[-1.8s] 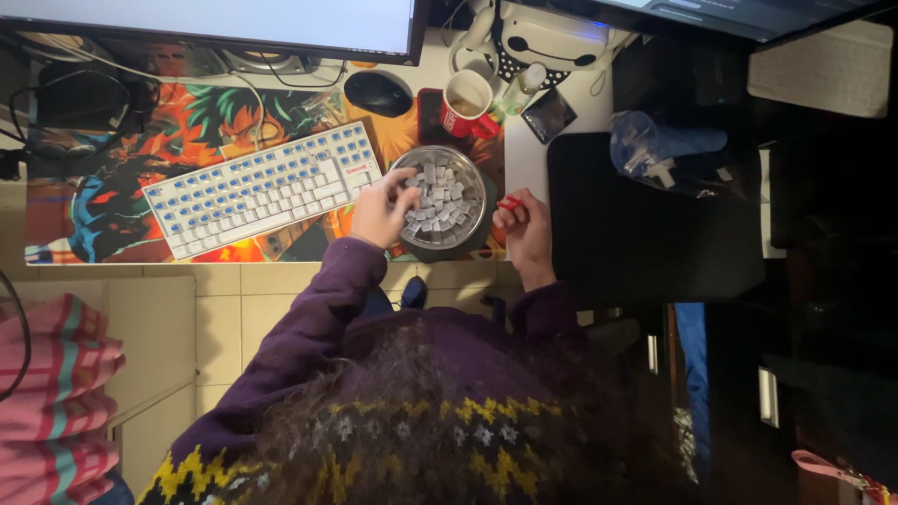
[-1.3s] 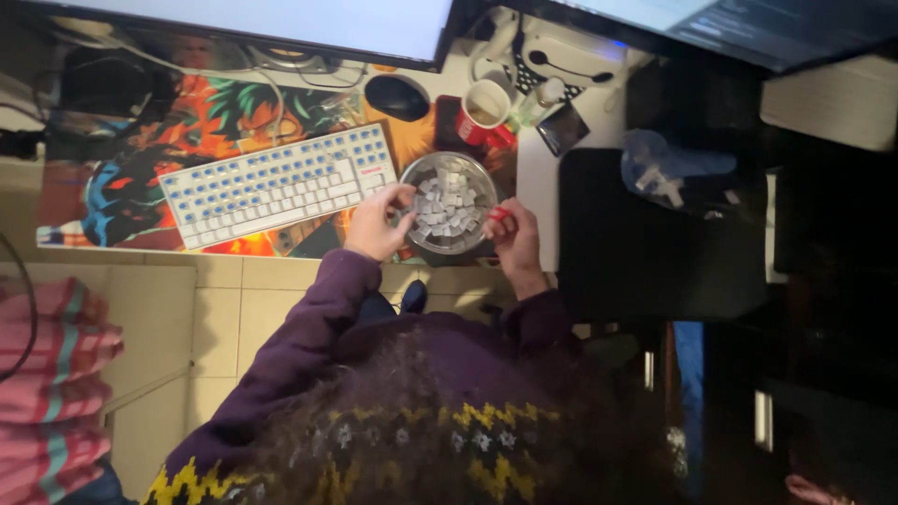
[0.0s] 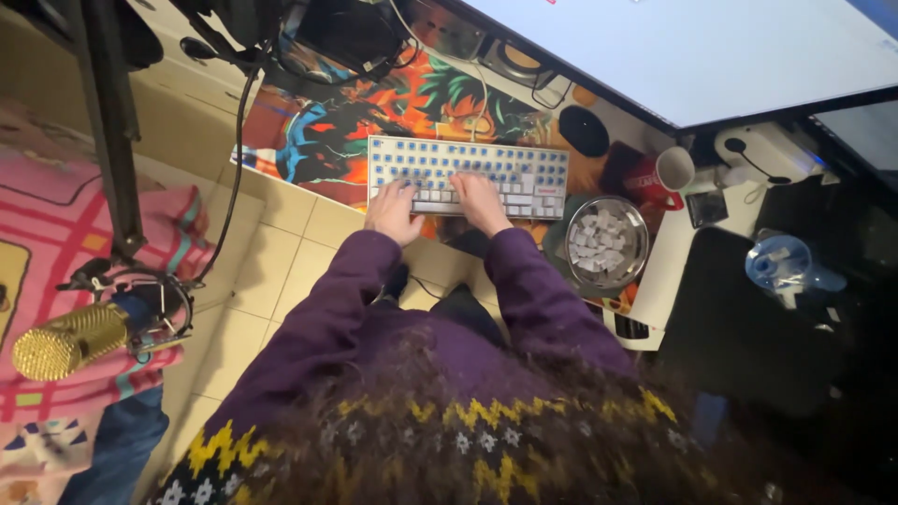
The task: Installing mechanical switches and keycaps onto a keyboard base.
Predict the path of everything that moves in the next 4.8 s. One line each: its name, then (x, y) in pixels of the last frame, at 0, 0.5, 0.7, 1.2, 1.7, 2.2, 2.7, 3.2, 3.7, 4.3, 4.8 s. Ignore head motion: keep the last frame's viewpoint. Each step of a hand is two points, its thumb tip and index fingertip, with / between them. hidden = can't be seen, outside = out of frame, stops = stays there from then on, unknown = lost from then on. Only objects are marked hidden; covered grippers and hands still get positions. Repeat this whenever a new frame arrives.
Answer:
red keycap puller: (455, 184) (458, 186) (460, 188) (451, 195) (490, 141) (547, 192) (544, 227) (601, 254) (597, 253) (537, 259) (523, 275)
white keycap: hidden hidden hidden hidden (487, 146) (536, 185) (534, 223) (537, 218) (557, 227) hidden hidden
left hand: (421, 218)/(415, 187) (440, 186)/(444, 154) (436, 184)/(443, 159) (438, 187)/(443, 167) (433, 168)/(434, 167) (536, 212)/(545, 176) (536, 234)/(544, 213) (541, 226)/(540, 212) (564, 234)/(562, 221) (527, 265)/(532, 265) (504, 266)/(509, 271)
right hand: (451, 177)/(455, 187) (444, 190)/(448, 195) (458, 185)/(457, 191) (447, 193)/(451, 199) (504, 147)/(499, 144) (573, 185)/(552, 199) (570, 226)/(544, 235) (624, 243)/(616, 269) (623, 237)/(614, 263) (549, 235)/(540, 255) (526, 290)/(541, 268)

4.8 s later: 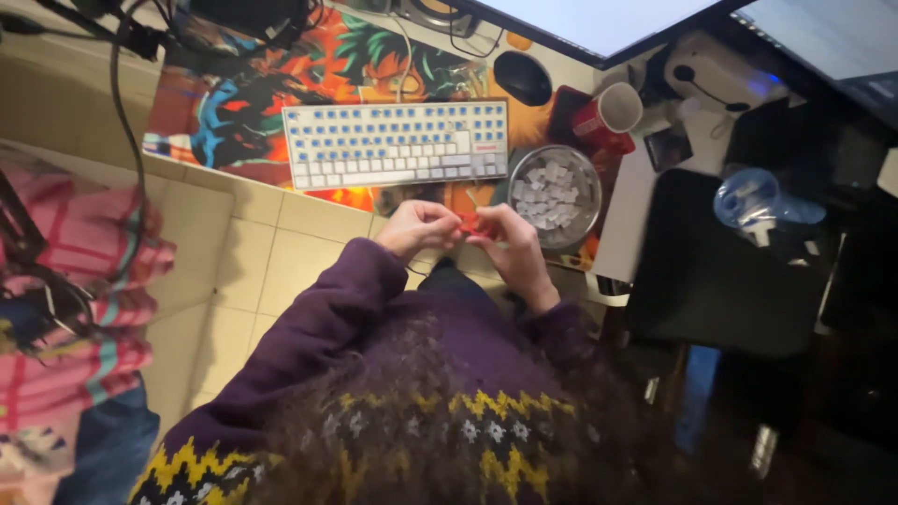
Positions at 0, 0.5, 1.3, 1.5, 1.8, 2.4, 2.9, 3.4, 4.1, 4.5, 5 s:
red keycap puller: (469, 224) (454, 157) (430, 155) (427, 157) (436, 121) (487, 153) (447, 171) (453, 189) (483, 221) (585, 277) (632, 290)
white keycap: hidden hidden hidden hidden (430, 120) (476, 155) (434, 177) (439, 194) (405, 159) hidden hidden
left hand: (451, 219)/(458, 225) (400, 202)/(398, 191) (413, 205)/(411, 176) (410, 195)/(410, 167) (409, 193)/(409, 163) (450, 162)/(451, 136) (437, 191)/(434, 171) (443, 202)/(442, 188) (411, 173)/(406, 151) (501, 230)/(505, 220) (520, 225)/(548, 194)
right hand: (470, 237)/(481, 213) (443, 157)/(454, 159) (429, 162)/(431, 159) (428, 165)/(431, 161) (446, 123)/(441, 121) (485, 153)/(482, 153) (452, 170)/(443, 171) (453, 191)/(450, 183) (487, 218)/(478, 219) (599, 272)/(592, 267) (645, 288)/(635, 283)

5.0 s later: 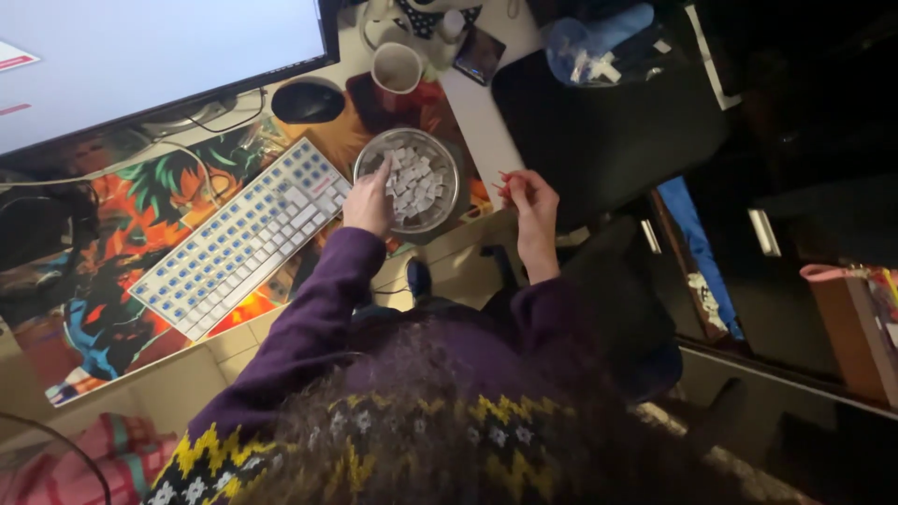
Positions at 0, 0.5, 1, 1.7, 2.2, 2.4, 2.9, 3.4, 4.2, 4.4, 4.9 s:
red keycap puller: (507, 185) (411, 160) (318, 200) (309, 205) (310, 209) (309, 208) (297, 131) (324, 190) (380, 211) (421, 174) (434, 180)
white keycap: hidden hidden hidden hidden hidden hidden (283, 136) (313, 198) (329, 248) (365, 228) hidden
left hand: (389, 198)/(389, 157) (329, 232)/(327, 223) (287, 272)/(281, 269) (284, 269)/(288, 265) (309, 240)/(299, 221) (317, 238)/(307, 226) (280, 225)/(277, 224) (276, 223)/(268, 201) (330, 252)/(323, 241) (368, 230)/(359, 223) (373, 202)/(363, 176)
right hand: (513, 176)/(506, 178) (415, 157)/(407, 154) (316, 203)/(320, 201) (315, 204)/(309, 203) (310, 210)/(309, 206) (313, 207)/(309, 204) (299, 125)/(295, 130) (328, 187)/(324, 187) (381, 204)/(383, 209) (422, 175)/(425, 178) (436, 176)/(440, 176)

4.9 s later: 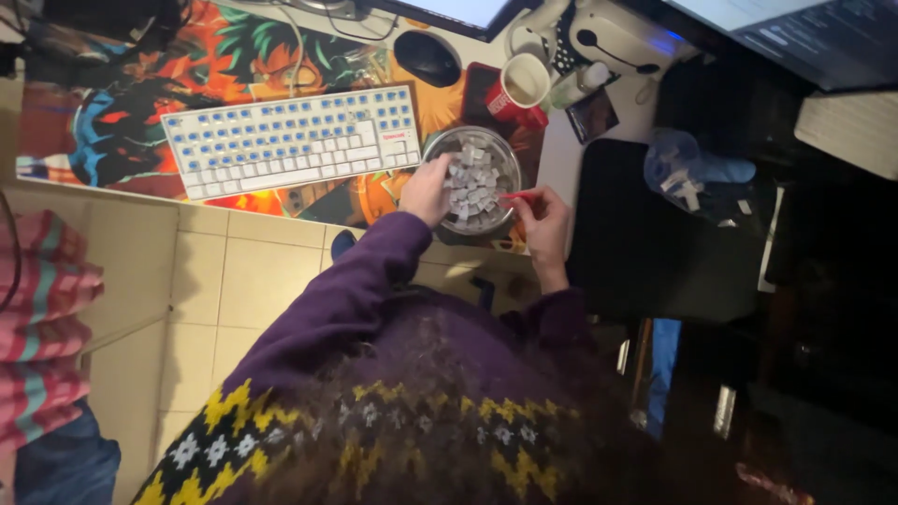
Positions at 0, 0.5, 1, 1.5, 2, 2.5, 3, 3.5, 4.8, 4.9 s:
red keycap puller: (512, 199) (416, 166) (360, 147) (361, 147) (376, 89) (406, 126) (416, 158) (415, 169) (403, 177) (410, 178)
white keycap: hidden (330, 147) (339, 131) (350, 112) (361, 91) (393, 129) (400, 165) (399, 173) (365, 174) (358, 171)
left hand: (444, 186)/(451, 158) (365, 223)/(363, 213) (304, 217)/(235, 160) (313, 210)/(228, 152) (313, 206)/(225, 160) (344, 183)/(299, 124) (403, 181)/(392, 154) (405, 178)/(393, 164) (371, 178)/(358, 169) (367, 176)/(354, 168)
right hand: (516, 197)/(520, 199) (413, 169)/(418, 171) (360, 146)/(361, 144) (361, 156)/(361, 151) (377, 94)/(379, 96) (408, 127)/(401, 123) (424, 156)/(416, 158) (420, 167)/(416, 167) (401, 174)/(404, 179) (410, 174)/(412, 179)

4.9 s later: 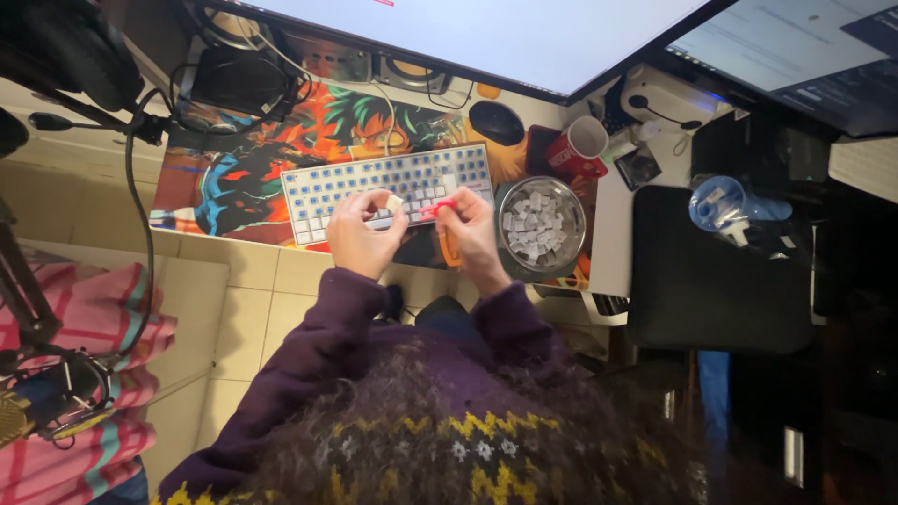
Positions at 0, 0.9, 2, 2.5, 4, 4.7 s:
red keycap puller: (439, 209) (572, 241) (454, 203) (443, 190) (449, 199) (472, 169)
white keycap: (393, 203) (507, 218) hidden hidden hidden hidden
white keycap: hidden hidden (407, 196) hidden hidden (463, 175)
left hand: (401, 208)/(390, 200) (506, 234)/(503, 213) (418, 257)/(411, 251) (390, 247)/(344, 207) (404, 210)/(410, 159) (413, 220)/(401, 208)
right hand: (439, 205)/(441, 210) (581, 239)/(586, 242) (453, 200)/(456, 201) (443, 189)/(445, 187) (448, 195)/(452, 195) (474, 172)/(471, 168)

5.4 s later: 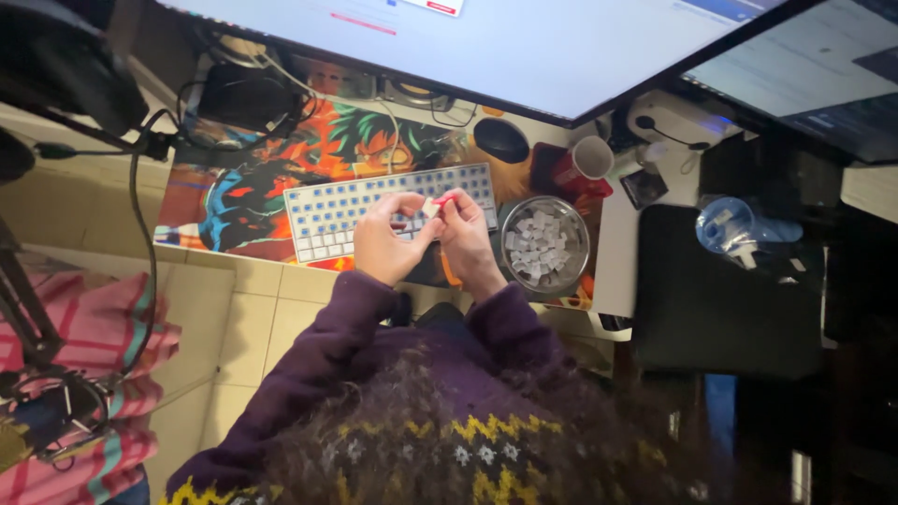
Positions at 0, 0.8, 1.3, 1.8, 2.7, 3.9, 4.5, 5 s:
red keycap puller: (443, 202) (467, 222) (521, 249) (560, 269) (426, 198) (468, 136) (469, 215) (467, 208)
white keycap: (431, 208) (453, 223) (436, 203) hidden hidden hidden hidden hidden
white keycap: hidden hidden hidden hidden hidden (454, 135) (456, 219) (453, 212)
left hand: (437, 219)/(423, 201) (454, 226)/(448, 218) (441, 205)/(430, 199) (478, 235)/(476, 191) (398, 263)/(376, 219) (398, 232)/(399, 158) (423, 238)/(423, 230) (383, 206)/(386, 205)
right hand: (450, 197)/(443, 200) (464, 219)/(467, 225) (517, 244)/(518, 248) (568, 266)/(572, 269) (423, 199)/(427, 196) (474, 136)/(477, 141) (471, 212)/(472, 215) (469, 207)/(469, 210)

